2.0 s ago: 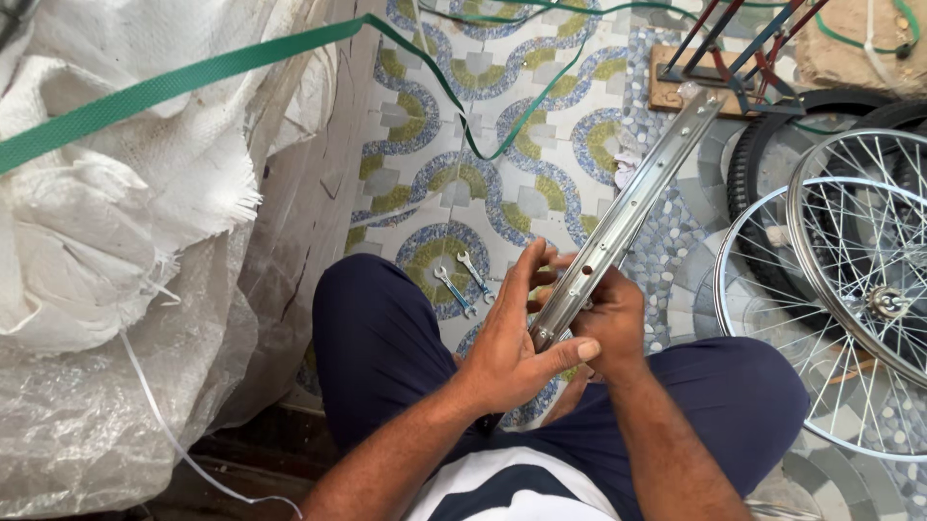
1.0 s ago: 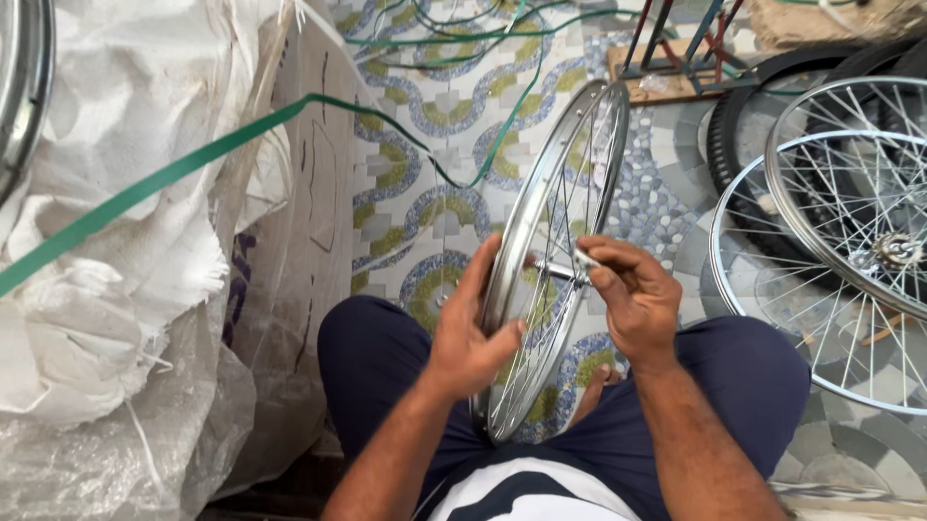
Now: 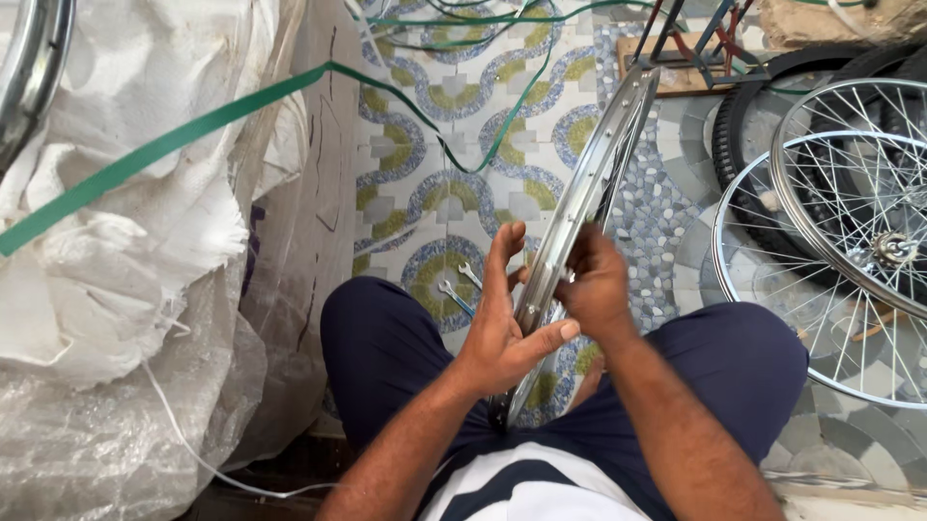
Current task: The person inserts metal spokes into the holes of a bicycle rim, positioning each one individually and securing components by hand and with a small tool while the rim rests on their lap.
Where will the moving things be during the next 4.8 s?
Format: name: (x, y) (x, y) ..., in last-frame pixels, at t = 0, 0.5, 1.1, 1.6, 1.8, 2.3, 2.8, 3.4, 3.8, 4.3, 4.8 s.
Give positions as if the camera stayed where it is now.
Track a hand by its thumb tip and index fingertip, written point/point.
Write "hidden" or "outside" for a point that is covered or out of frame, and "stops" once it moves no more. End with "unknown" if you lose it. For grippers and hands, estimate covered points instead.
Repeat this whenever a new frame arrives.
left hand: (569, 330)/(502, 229) (565, 333)/(500, 230) (559, 331)/(501, 232) (558, 331)/(500, 232) (559, 334)/(503, 236) (560, 336)/(505, 236) (560, 337)/(504, 239) (606, 242)/(570, 147) (548, 299)/(521, 211) (551, 317)/(509, 226) (554, 324)/(506, 229)
right hand: (536, 276)/(550, 246) (550, 294)/(555, 259) (532, 281)/(539, 243) (555, 294)/(553, 253) (559, 284)/(574, 267) (541, 287)/(554, 262) (559, 296)/(569, 269) (558, 297)/(548, 276) (571, 295)/(575, 275) (539, 287)/(549, 259) (532, 296)/(537, 254)

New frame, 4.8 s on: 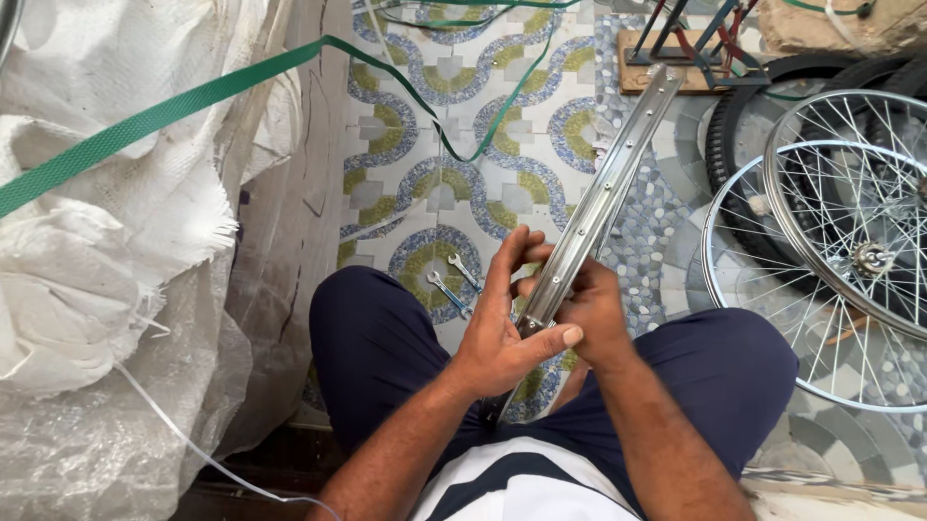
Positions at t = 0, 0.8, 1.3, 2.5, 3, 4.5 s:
left hand: (572, 337)/(520, 232) (572, 338)/(521, 233) (571, 353)/(550, 262) (556, 362)/(541, 277) (566, 355)/(549, 261) (551, 349)/(506, 241)
right hand: (541, 301)/(547, 257) (566, 305)/(569, 277) (590, 316)/(581, 286) (543, 327)/(541, 293) (559, 336)/(563, 312) (538, 305)/(544, 259)

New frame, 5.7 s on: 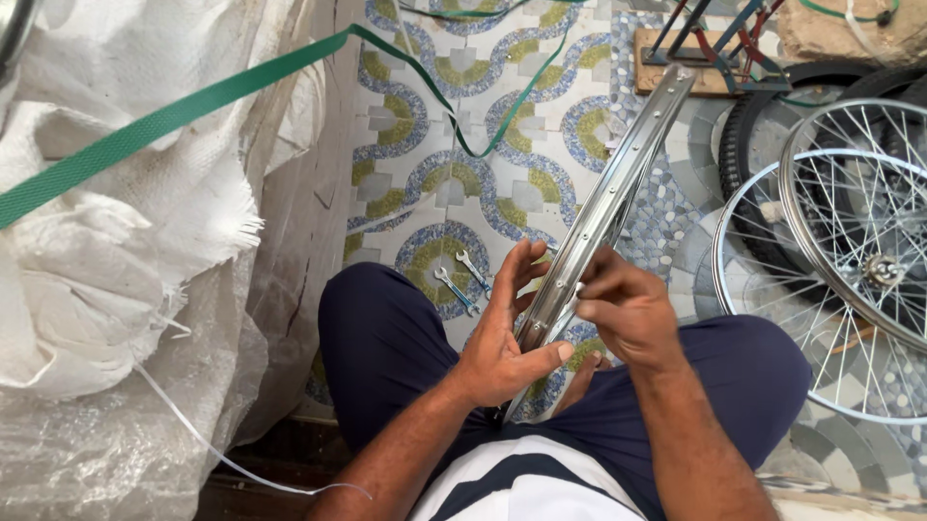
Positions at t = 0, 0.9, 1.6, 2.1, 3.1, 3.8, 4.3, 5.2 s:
chrome spoked bicycle wheel: (594, 237) (605, 241) (623, 242) (609, 241) (602, 243) (601, 245) (604, 242) (608, 243)
small metal spoke wrench: (579, 288) (590, 299) hidden hidden (581, 303) (584, 302) (591, 301) (602, 300)
left hand: (565, 349)/(521, 241) (576, 356)/(532, 243) (573, 355)/(567, 250) (566, 364)/(541, 250) (559, 364)/(535, 255) stops
right hand: (570, 309)/(581, 288) (585, 315)/(586, 290) (608, 280)/(597, 267) (568, 307)/(574, 274) (569, 310)/(591, 278) (577, 311)/(578, 284) (572, 308)/(565, 265) (562, 286)/(581, 265)

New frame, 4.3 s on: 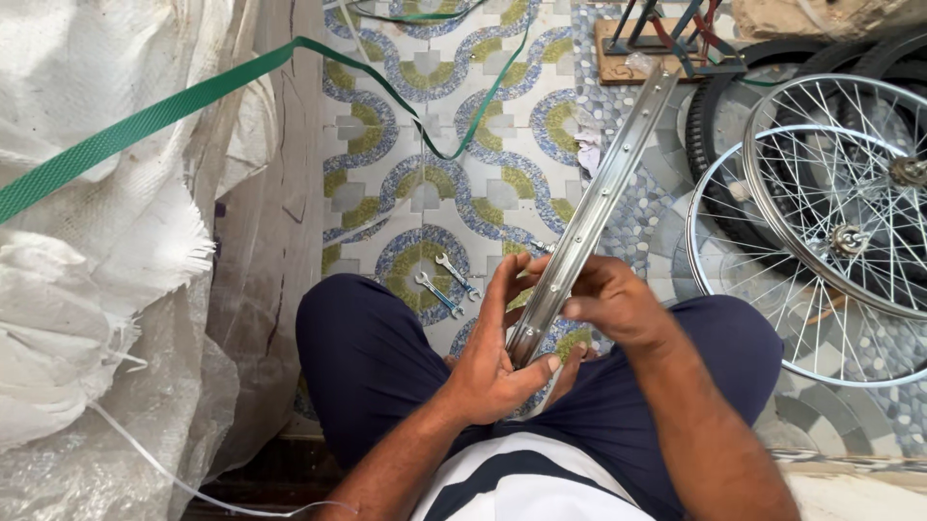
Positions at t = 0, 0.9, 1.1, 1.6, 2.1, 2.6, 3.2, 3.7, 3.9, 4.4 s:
left hand: (551, 362)/(506, 255) (554, 362)/(508, 252) (552, 364)/(509, 254) (558, 366)/(517, 254) (590, 298)/(568, 181) (551, 360)/(535, 259) (546, 362)/(512, 254) (552, 359)/(514, 250) (550, 360)/(510, 252) (559, 363)/(520, 253)
right hand: (555, 306)/(546, 262) (544, 284)/(562, 262) (563, 306)/(560, 270) (566, 303)/(562, 268) (583, 278)/(573, 268) (588, 274)/(577, 280) (550, 290)/(566, 255) (544, 293)/(554, 249) (559, 294)/(581, 279) (544, 291)/(558, 249)

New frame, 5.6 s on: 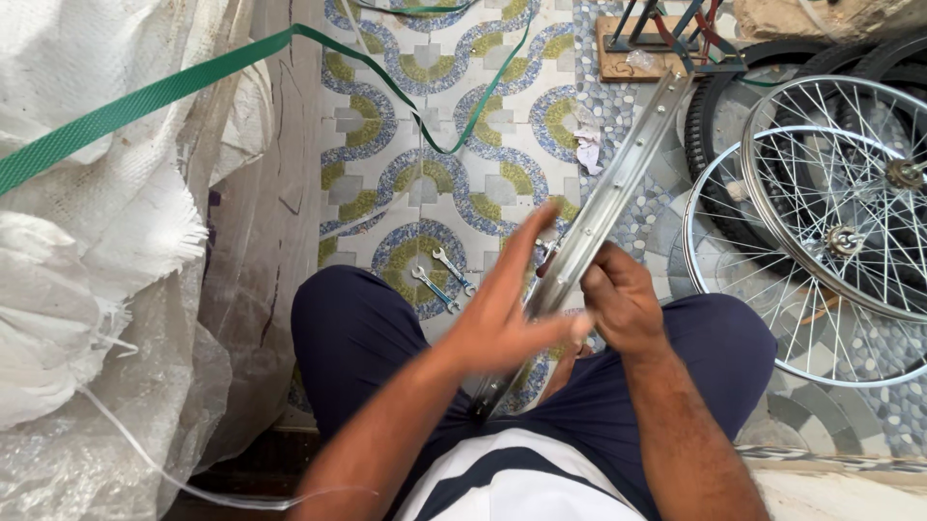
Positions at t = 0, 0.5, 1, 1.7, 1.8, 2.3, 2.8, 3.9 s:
left hand: (579, 320)/(541, 205) (558, 341)/(565, 235) (550, 350)/(505, 239) (558, 350)/(507, 241) (557, 349)/(504, 241) (556, 351)/(504, 243) stops
right hand: (586, 279)/(566, 264) (588, 281)/(582, 262) (530, 304)/(537, 257) (531, 296)/(542, 263) (541, 310)/(546, 265) (568, 305)/(572, 281) (553, 297)/(565, 263) (578, 305)/(574, 284)

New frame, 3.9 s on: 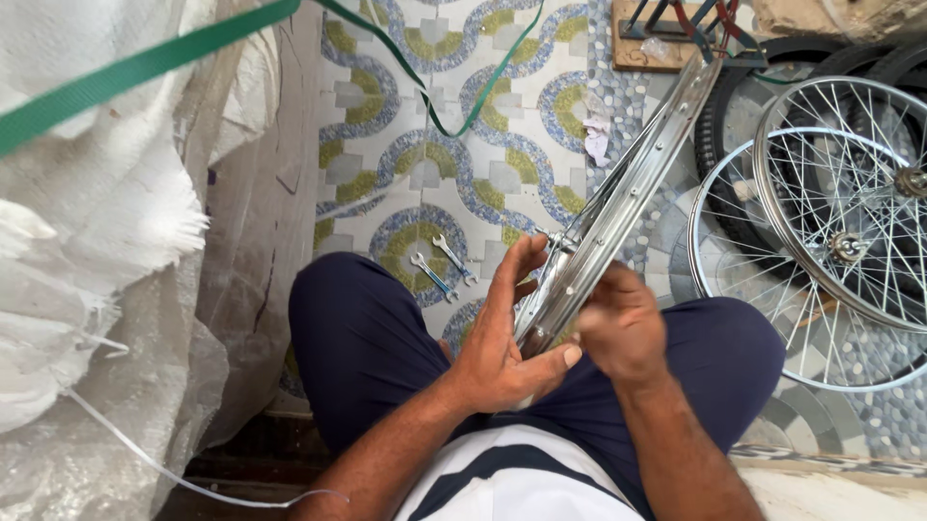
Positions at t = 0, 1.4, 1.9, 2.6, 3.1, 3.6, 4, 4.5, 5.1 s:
chrome spoked bicycle wheel: (607, 234) (600, 233) (593, 229) (584, 222) (585, 230) (587, 228) (594, 231) (579, 238) (586, 227)
left hand: (569, 350)/(519, 236) (563, 339)/(556, 235) (558, 342)/(505, 220) (560, 343)/(507, 218) (561, 346)/(508, 223) (561, 345)/(510, 225) (561, 348)/(515, 226) (585, 311)/(547, 180) (559, 333)/(534, 220)
right hand: (586, 301)/(583, 278) (567, 274)/(562, 258) (544, 298)/(549, 257) (541, 290)/(547, 247) (561, 298)/(571, 269) (552, 285)/(565, 254) (554, 292)/(567, 256) (586, 288)/(562, 261) (575, 269)/(564, 258)

